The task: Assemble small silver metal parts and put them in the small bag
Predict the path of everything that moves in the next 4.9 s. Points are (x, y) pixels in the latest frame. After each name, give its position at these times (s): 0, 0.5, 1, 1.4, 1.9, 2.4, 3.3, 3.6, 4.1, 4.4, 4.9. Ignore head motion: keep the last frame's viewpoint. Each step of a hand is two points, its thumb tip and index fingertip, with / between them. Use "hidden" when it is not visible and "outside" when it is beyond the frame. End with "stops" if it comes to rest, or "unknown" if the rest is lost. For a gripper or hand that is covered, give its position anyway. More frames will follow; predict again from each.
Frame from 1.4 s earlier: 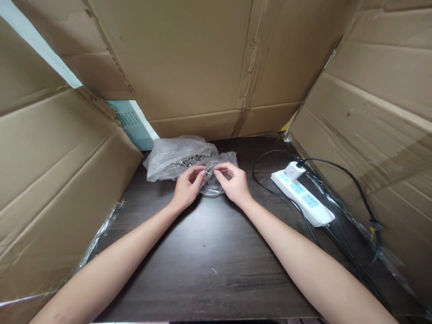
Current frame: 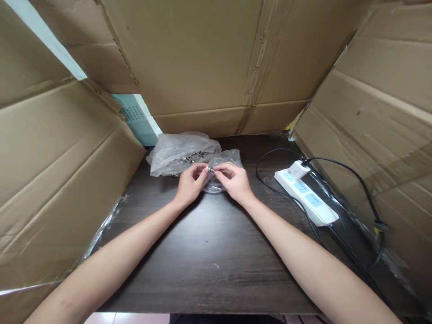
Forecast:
left hand: (210, 169)/(210, 167) (212, 171)/(210, 168) (211, 170)/(210, 168) (211, 170)/(210, 168) (212, 173)/(211, 170) (214, 174)/(213, 172) (213, 173)/(211, 171) (213, 173)/(211, 171) (213, 174)/(212, 172) stops
right hand: (214, 172)/(212, 171) (213, 173)/(213, 172) (215, 170)/(213, 170) (214, 173)/(213, 169) (214, 172)/(214, 170) (215, 166)/(216, 167) (221, 160)/(221, 173) (220, 163)/(219, 176) (218, 169)/(219, 172) (217, 164)/(224, 181) (218, 167)/(223, 180)

